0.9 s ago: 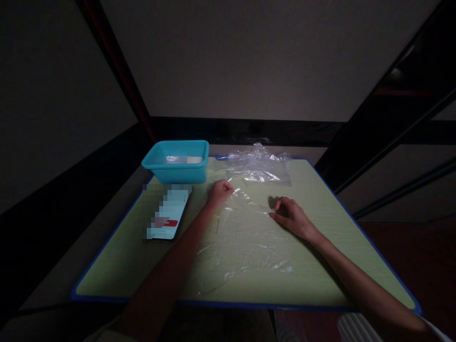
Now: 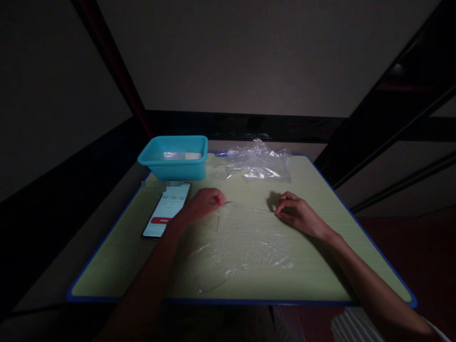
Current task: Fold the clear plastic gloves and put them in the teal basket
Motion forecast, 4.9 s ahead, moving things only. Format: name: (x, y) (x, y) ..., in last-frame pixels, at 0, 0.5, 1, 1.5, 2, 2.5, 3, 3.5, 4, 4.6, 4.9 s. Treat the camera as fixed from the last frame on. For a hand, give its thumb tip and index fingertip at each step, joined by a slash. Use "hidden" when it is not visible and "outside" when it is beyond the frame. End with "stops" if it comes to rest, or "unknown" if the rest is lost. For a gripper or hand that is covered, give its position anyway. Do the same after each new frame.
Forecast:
clear plastic glove: (244, 237) (244, 238) (248, 242) (251, 240) (247, 238) (250, 228) stops
left hand: (219, 205)/(220, 208) (229, 204)/(241, 197) (252, 229)/(249, 206) (251, 229)/(250, 209) (227, 206)/(230, 183) (220, 204)/(225, 182) (227, 225)/(237, 222) (207, 280)/(215, 276) (219, 240)/(224, 246) (225, 219)/(232, 210) (243, 259)/(248, 232)
right hand: (277, 212)/(277, 217) (264, 239)/(253, 205) (255, 245)/(253, 207) (268, 242)/(262, 209) (278, 226)/(263, 217) (279, 215)/(268, 205) (276, 219)/(268, 211) (276, 221)/(267, 215) stops

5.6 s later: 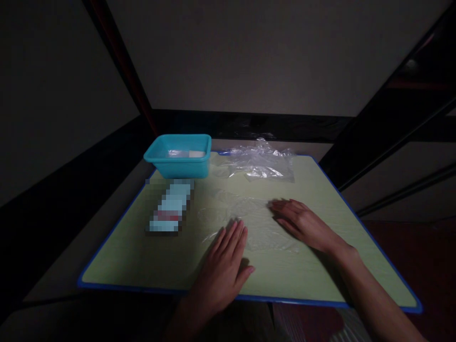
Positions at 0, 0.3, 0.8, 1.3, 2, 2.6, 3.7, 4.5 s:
clear plastic glove: (252, 223) (249, 223) (248, 223) (244, 226) (241, 223) (240, 227) (239, 234) (242, 231)
left hand: (250, 266)/(250, 229) (229, 265)/(229, 233) (219, 250)/(219, 227) (209, 227)/(210, 210) (256, 274)/(259, 251) (228, 271)/(241, 256) (234, 213)/(236, 187) (224, 249)/(237, 235)
right hand: (277, 220)/(268, 209) (278, 218)/(269, 206) (280, 218)/(270, 211) (279, 229)/(269, 228) (267, 237)/(256, 214) (270, 238)/(254, 227) (264, 232)/(253, 214) (264, 232)/(254, 213)

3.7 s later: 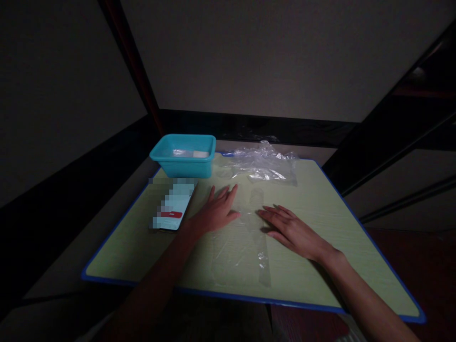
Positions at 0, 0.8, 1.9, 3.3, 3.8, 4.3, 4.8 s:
clear plastic glove: (241, 235) (244, 232) (241, 236) (246, 225) (246, 228) (245, 232) (243, 235)
left hand: (236, 214)/(239, 188) (225, 250)/(239, 236) (215, 239)/(225, 238) (225, 267)/(233, 232) (223, 247)/(236, 237) (221, 256)/(238, 248) (221, 255)/(231, 241)
right hand: (266, 234)/(255, 216) (265, 234)/(256, 215) (273, 299)/(278, 297) (278, 251)/(283, 257) (273, 269)/(263, 249) (265, 244)/(252, 236) (265, 245)/(252, 237)

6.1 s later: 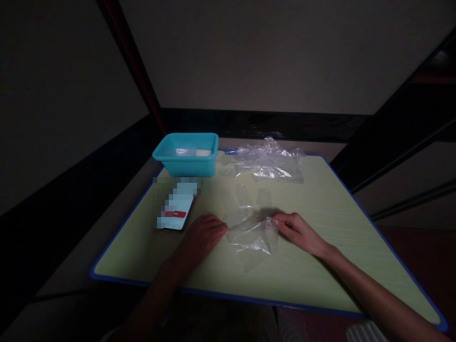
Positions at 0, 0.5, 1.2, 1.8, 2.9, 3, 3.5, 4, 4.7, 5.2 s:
clear plastic glove: (250, 229) (250, 227) (249, 228) (248, 209) stops
left hand: (225, 229)/(228, 230) (219, 233)/(228, 230) (222, 237)/(229, 230) (224, 223)/(227, 226) (223, 228)/(224, 210) (224, 227)/(225, 210) (226, 227)/(225, 209) (225, 225)/(227, 206) (225, 195)/(228, 194) (227, 191)/(229, 194)
right hand: (271, 221)/(282, 235) (272, 228)/(273, 239) (268, 234)/(271, 240) (261, 202)/(272, 224) (259, 202)/(263, 218) (259, 203)/(262, 217) (259, 207)/(263, 217) (261, 213)/(262, 211) (260, 212)/(262, 207) (260, 213)/(261, 207)

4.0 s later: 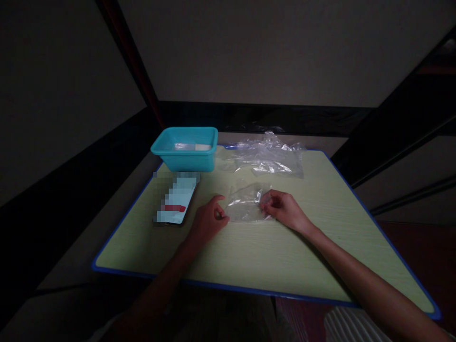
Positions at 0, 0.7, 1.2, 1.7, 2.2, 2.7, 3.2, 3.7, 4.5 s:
left hand: (225, 220)/(226, 201) (224, 189)/(228, 188) (227, 186)/(228, 189) (229, 188)/(231, 190) (227, 184)/(229, 186) (225, 183)/(227, 186) (225, 183)/(227, 186) (224, 183)/(226, 184) (247, 230)/(248, 210)
right hand: (261, 207)/(262, 205) (260, 206)/(262, 201) (260, 207)/(261, 201) (260, 206)/(261, 201) (260, 205)/(263, 198) (267, 202)/(268, 188) (263, 212)/(264, 200) (263, 216)/(263, 201) (255, 216)/(252, 196)

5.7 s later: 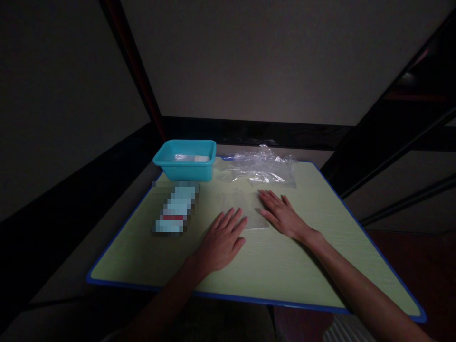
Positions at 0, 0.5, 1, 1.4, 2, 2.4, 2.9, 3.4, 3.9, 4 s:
left hand: (243, 239)/(248, 220) (255, 252)/(262, 234) stops
right hand: (259, 211)/(256, 195) (264, 200)/(259, 192) (262, 189)/(259, 183) (258, 192)/(258, 186) (255, 197)/(256, 185) (256, 198)/(255, 185) (253, 199)/(252, 185) (250, 194)/(251, 184) (259, 192)/(258, 183) (259, 192)/(257, 183)

